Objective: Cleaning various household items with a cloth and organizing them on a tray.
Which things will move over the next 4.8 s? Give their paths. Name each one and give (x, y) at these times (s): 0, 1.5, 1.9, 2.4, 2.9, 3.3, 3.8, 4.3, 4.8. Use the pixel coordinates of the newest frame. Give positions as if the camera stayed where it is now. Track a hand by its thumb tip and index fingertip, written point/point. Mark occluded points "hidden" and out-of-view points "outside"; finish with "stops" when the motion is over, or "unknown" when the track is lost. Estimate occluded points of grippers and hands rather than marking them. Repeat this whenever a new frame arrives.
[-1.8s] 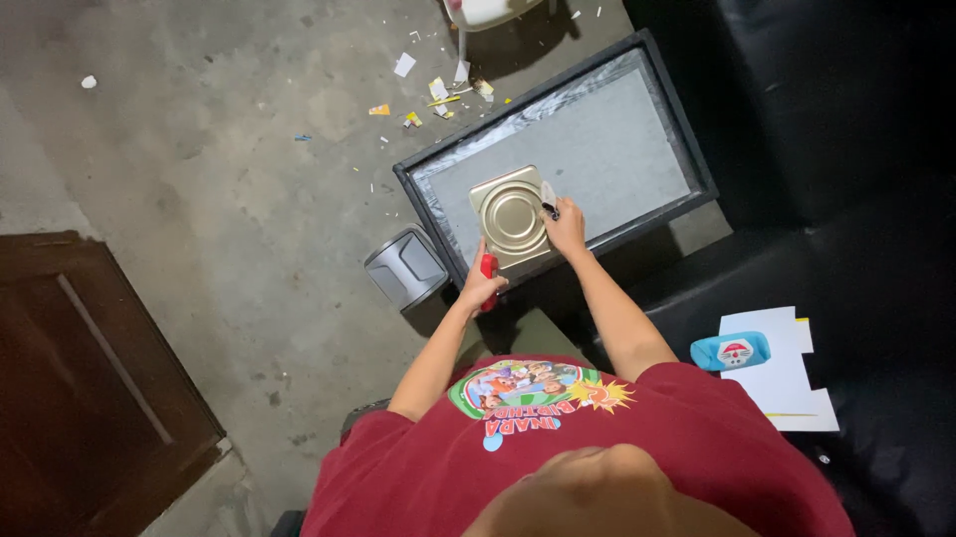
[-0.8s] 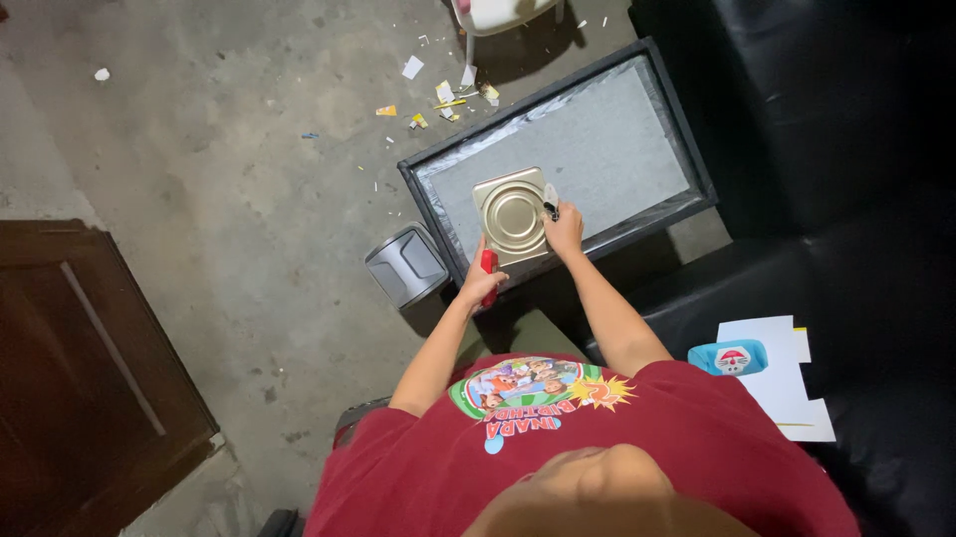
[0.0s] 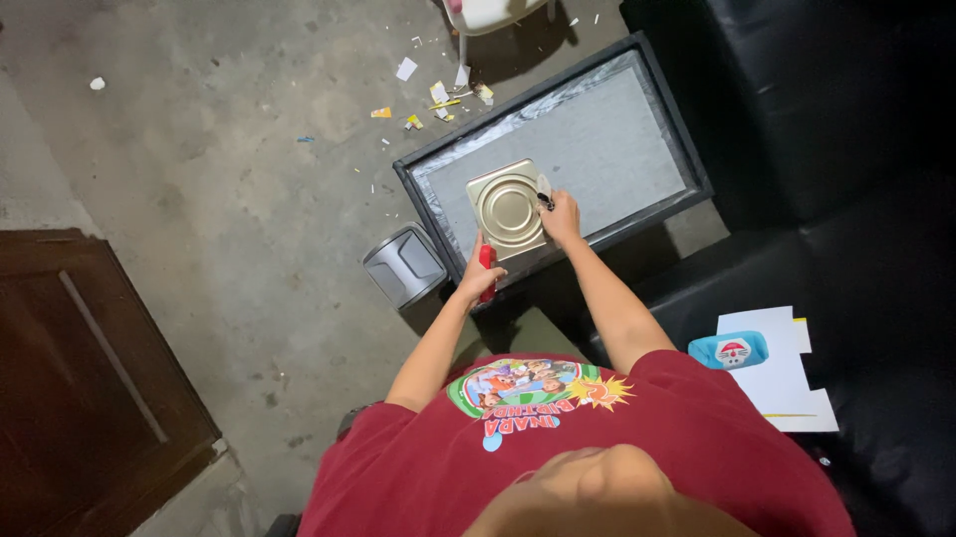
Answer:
gold square biscuit tin: (509, 209) (500, 201) (498, 190) stops
red toy game controller: (487, 268) (479, 259) (470, 237) (493, 205) (489, 193) (502, 188) stops
white and checkered cloth: (544, 192) (533, 178) (557, 182) (534, 202) (549, 236) (553, 296) (553, 427) (562, 482) (570, 466)
left hand: (505, 273)/(478, 227) (498, 264)/(473, 218) (490, 239)/(463, 214) (491, 210)/(470, 178) (491, 214)/(475, 175) (511, 249)/(516, 228) (543, 363)/(534, 360) (561, 413)/(569, 389) (610, 439)/(613, 417)
right hand: (535, 205)/(541, 194) (529, 192)/(531, 178) (546, 189)/(555, 183) (525, 206)/(538, 211) (542, 236)/(554, 239) (548, 290)/(553, 297) (560, 422)/(559, 420) (572, 480)/(567, 486) (579, 469)/(581, 475)

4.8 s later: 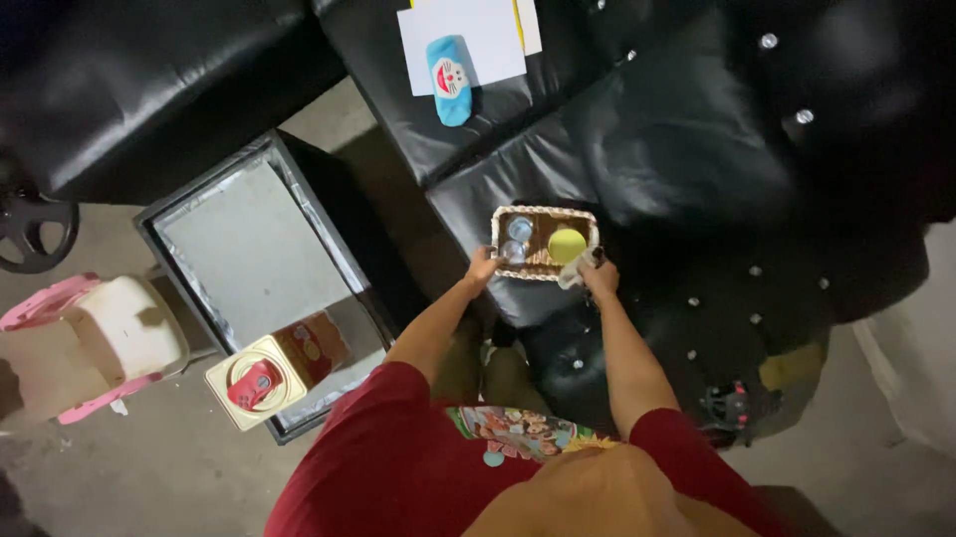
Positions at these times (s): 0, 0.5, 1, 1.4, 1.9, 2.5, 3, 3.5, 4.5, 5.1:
white and checkered cloth: (578, 268) (572, 246) (572, 249) (577, 259) (510, 270) (314, 214) (197, 164) (182, 170) (96, 248) (124, 276)
woven basket with white rim: (544, 243) (547, 243) (541, 247) (540, 254) (474, 278) (304, 246) (218, 208) (199, 201) (206, 212) (206, 212)
clear jar with green lid: (566, 245) (565, 248) (563, 253) (568, 260) (505, 272) (325, 225) (226, 178) (210, 177) (147, 304) (152, 341)
small clear plastic cup: (520, 230) (521, 231) (515, 234) (513, 241) (441, 276) (273, 263) (194, 232) (182, 223) (192, 237) (192, 237)
small clear plastic cup: (514, 252) (515, 254) (510, 257) (510, 265) (447, 302) (297, 284) (224, 245) (208, 233) (216, 248) (216, 248)
left hand: (516, 249)/(501, 236) (524, 248)/(521, 246) (505, 259)/(500, 255) (507, 252)/(513, 253) (422, 300)/(437, 296) (258, 289)/(270, 281) (186, 254)/(200, 243) (154, 236)/(178, 232) (142, 303)/(74, 332) (151, 353)/(53, 369)
right hand: (579, 261)/(592, 252) (551, 266)/(573, 222) (542, 263)/(575, 231) (550, 274)/(577, 240) (490, 297)/(503, 249) (317, 255)/(299, 202) (220, 202)/(179, 160) (203, 195)/(160, 156) (68, 238)/(40, 207) (145, 271)/(124, 287)

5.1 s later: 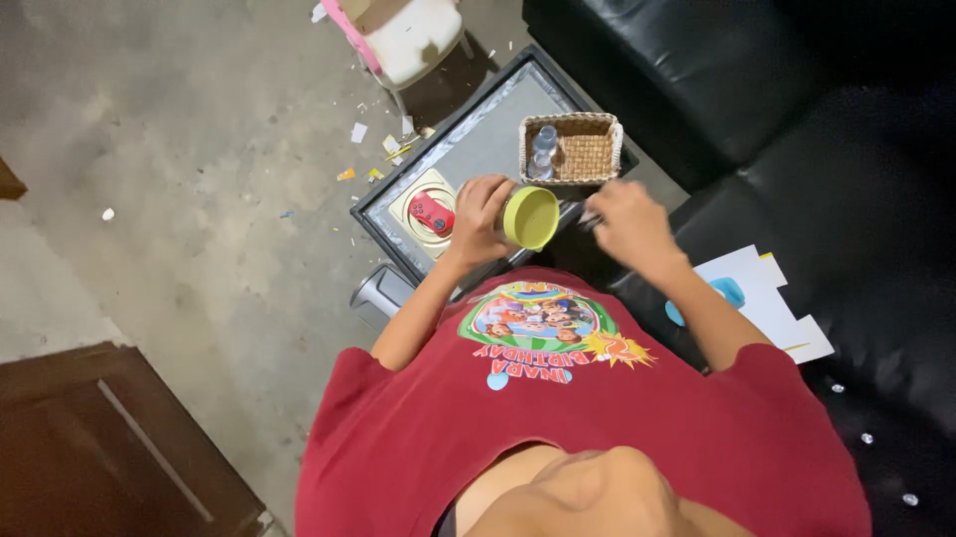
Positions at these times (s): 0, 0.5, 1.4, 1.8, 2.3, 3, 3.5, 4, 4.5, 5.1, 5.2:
white and checkered cloth: (592, 218) (598, 226) (577, 222) (564, 217) (553, 215) (554, 207) (558, 191) (548, 208) (547, 204) (548, 242) (543, 240)
clear jar with green lid: (520, 216) (536, 189) (551, 221) (544, 223) (536, 209) (538, 220) (522, 194) (498, 174) (488, 175) (512, 216) (508, 214)
left hand: (521, 233)/(513, 183) (559, 217)/(560, 161) (566, 251)/(557, 190) (559, 258)/(548, 192) (553, 243)/(530, 182) (553, 254)/(537, 188) (539, 217)/(519, 169) (515, 190)/(503, 155) (507, 196)/(494, 164) (525, 231)/(492, 178) (523, 229)/(486, 176)
right hand: (598, 233)/(582, 218) (596, 223)/(597, 208) (569, 245)/(556, 231) (568, 240)/(550, 225) (568, 230)/(549, 209) (571, 229)/(542, 212) (557, 188)/(552, 155) (541, 172)/(533, 164) (526, 167)/(511, 167) (527, 202)/(516, 215) (536, 199)/(522, 206)

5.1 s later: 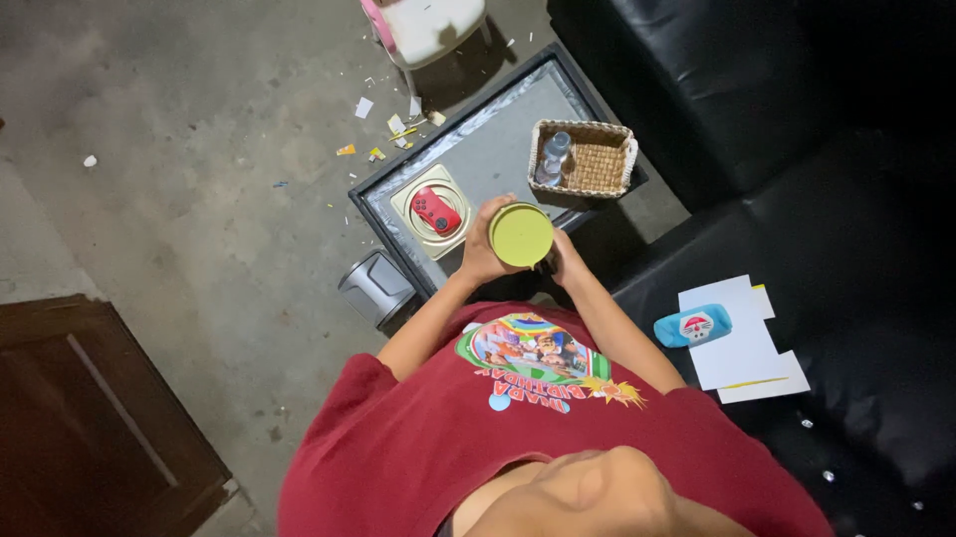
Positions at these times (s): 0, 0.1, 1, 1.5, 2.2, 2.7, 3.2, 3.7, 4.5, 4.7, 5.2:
white and checkered cloth: (553, 263) (549, 261) (528, 135) (524, 139) (572, 148) (605, 146) (566, 229) (525, 257) (525, 270) (532, 238) (524, 199)
clear jar with green lid: (521, 236) (517, 232) (517, 139) (518, 145) (509, 159) stops
small clear plastic cup: (559, 146) (559, 146) (559, 146) (559, 146) (560, 145) (584, 139) (521, 213) (510, 237) (502, 252) (513, 233) (514, 208)
left hand: (535, 257)/(508, 201) (533, 255)/(502, 197) (512, 160)/(498, 141) (522, 169)/(505, 153) (536, 177)/(523, 164) (547, 183)/(544, 180) (533, 228)/(525, 193) (525, 259)/(513, 224) (501, 228)/(517, 237) (510, 207)/(526, 213) (506, 210)/(510, 220)
right hand: (537, 219)/(524, 230) (547, 219)/(531, 224) (509, 153)/(518, 105) (515, 158)/(520, 113) (555, 147)/(573, 127) (588, 151)/(608, 131) (576, 220)/(593, 202) (535, 271)/(518, 255) (500, 278)/(521, 246) (513, 249)/(534, 229) (515, 209)/(527, 197)

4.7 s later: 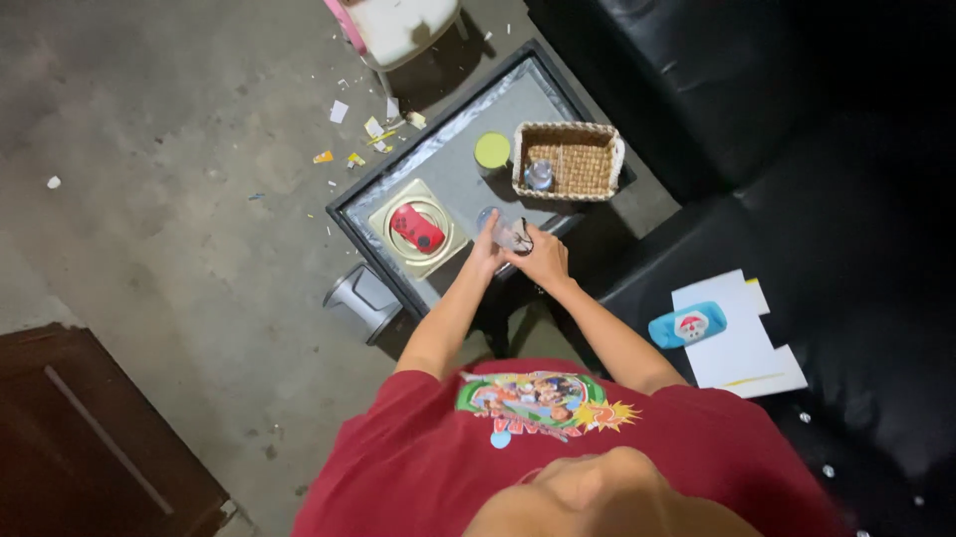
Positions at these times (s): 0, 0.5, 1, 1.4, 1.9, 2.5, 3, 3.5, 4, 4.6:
white and checkered cloth: (521, 239) (511, 194) (542, 170) (567, 209) (526, 242) (518, 281) (524, 276) (529, 216) (573, 189) (574, 196)
small clear plastic cup: (502, 231) (501, 204) stops
small clear plastic cup: (539, 175) (539, 175) (542, 179) (547, 185) (499, 253) (484, 283) (501, 259) (521, 218) (525, 203) (525, 203)
left hand: (497, 205)/(514, 210) (493, 208)/(498, 217) (508, 212)/(507, 216) (527, 214)/(526, 220) (511, 265)/(493, 241) (491, 274)/(489, 264) (502, 236)/(513, 245) (506, 234)/(503, 234) (517, 211)/(513, 211) (512, 208)/(510, 207)
right hand: (502, 251)/(523, 229) (502, 206)/(514, 192) (548, 178)/(547, 157) (568, 193)/(574, 188) (530, 231)/(535, 218) (514, 273)/(522, 255) (502, 278)/(518, 254) (520, 224)/(531, 202) (566, 167)/(579, 166) (572, 174)/(578, 182)

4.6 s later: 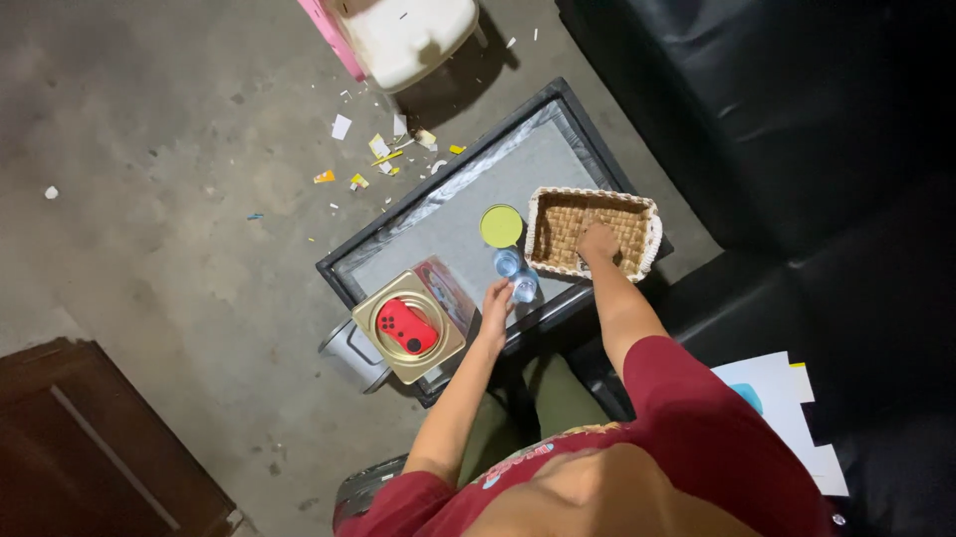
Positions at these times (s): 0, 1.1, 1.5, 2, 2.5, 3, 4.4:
white and checkered cloth: (587, 254) (515, 299) (518, 300) (582, 303) (637, 384) (657, 467) (600, 504)
woven basket with white rim: (593, 234) (593, 234) (593, 234) (588, 229) (593, 289) (579, 447) (575, 410)
small clear plastic cup: (524, 286) (497, 284) (500, 279) (512, 300) hidden hidden hidden
left hand: (510, 283)/(510, 276) (506, 284)/(487, 273) (499, 285)/(485, 268) (501, 328)/(501, 311) (478, 372)/(483, 348) (505, 467)/(524, 435) (497, 406)/(566, 386)
right hand: (586, 229)/(593, 237) (487, 278)/(503, 249) (500, 270)/(500, 262) (579, 272)/(583, 266) (639, 345)/(633, 334) (697, 451)/(687, 420) (599, 517)/(577, 500)

